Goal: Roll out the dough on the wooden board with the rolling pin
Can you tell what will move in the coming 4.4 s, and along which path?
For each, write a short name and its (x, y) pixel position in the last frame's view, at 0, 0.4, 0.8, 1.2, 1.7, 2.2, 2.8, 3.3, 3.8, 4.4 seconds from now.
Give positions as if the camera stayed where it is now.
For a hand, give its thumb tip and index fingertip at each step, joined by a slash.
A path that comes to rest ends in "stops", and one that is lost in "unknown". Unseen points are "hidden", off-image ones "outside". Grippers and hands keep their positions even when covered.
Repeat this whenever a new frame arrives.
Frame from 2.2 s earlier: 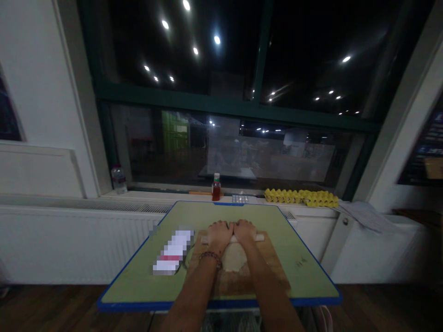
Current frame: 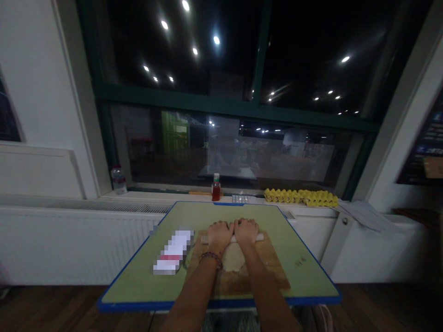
left hand: (231, 224)/(226, 230) (231, 224)/(227, 231) (231, 225)/(226, 230) (231, 225)/(226, 230) (232, 224)/(226, 230) (230, 226)/(227, 230) (231, 223)/(225, 220) stops

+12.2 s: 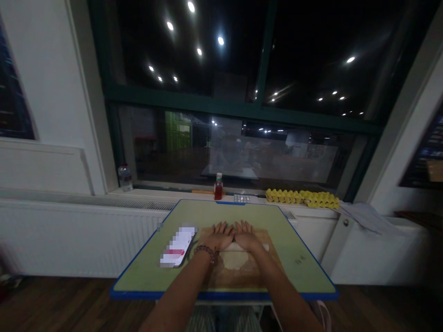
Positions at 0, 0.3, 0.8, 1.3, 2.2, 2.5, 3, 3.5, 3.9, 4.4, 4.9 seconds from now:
wooden rolling pin: (235, 246) (234, 250) (234, 254) (234, 255) (234, 267) (235, 271) (235, 270) (235, 273) (235, 273) (237, 261) (236, 260)
left hand: (232, 235)/(233, 229) (233, 238)/(234, 229) (232, 240)/(233, 231) (224, 246)/(226, 236) (222, 280)/(225, 258) (224, 291)/(224, 263) (224, 282)/(226, 263) (222, 275)/(222, 266) (223, 267)/(220, 271) (240, 265)/(229, 258) (230, 268)/(226, 254)
right hand: (237, 233)/(237, 224) (237, 238)/(236, 227) (237, 239)/(235, 229) (244, 245)/(244, 240) (245, 276)/(246, 258) (242, 281)/(245, 259) (239, 278)/(238, 260) (239, 280)/(239, 263) (245, 273)/(248, 267) (249, 249)/(252, 258) (243, 268)/(248, 256)

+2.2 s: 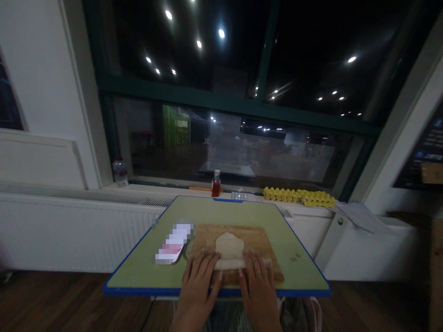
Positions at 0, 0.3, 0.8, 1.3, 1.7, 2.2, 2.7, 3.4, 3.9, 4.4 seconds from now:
wooden rolling pin: (230, 264) (231, 268) (231, 267) (231, 270) (231, 270) (234, 258) (232, 257) (232, 256) stops
left hand: (218, 276)/(221, 255) (219, 288)/(220, 260) (219, 279)/(222, 260) (218, 272)/(219, 263) (219, 264)/(216, 268) (237, 263)/(226, 255) (226, 265)/(222, 251) (225, 252)/(221, 249) (226, 242)/(224, 228) (225, 245)/(230, 230)
right hand: (241, 273)/(242, 255) (238, 278)/(242, 256) (235, 275)/(234, 257) (235, 276)/(236, 260) (241, 270)/(244, 264) (246, 246)/(248, 255) (239, 265)/(245, 253) (242, 250)/(244, 248) (239, 241)/(236, 236) (231, 244)/(227, 236)

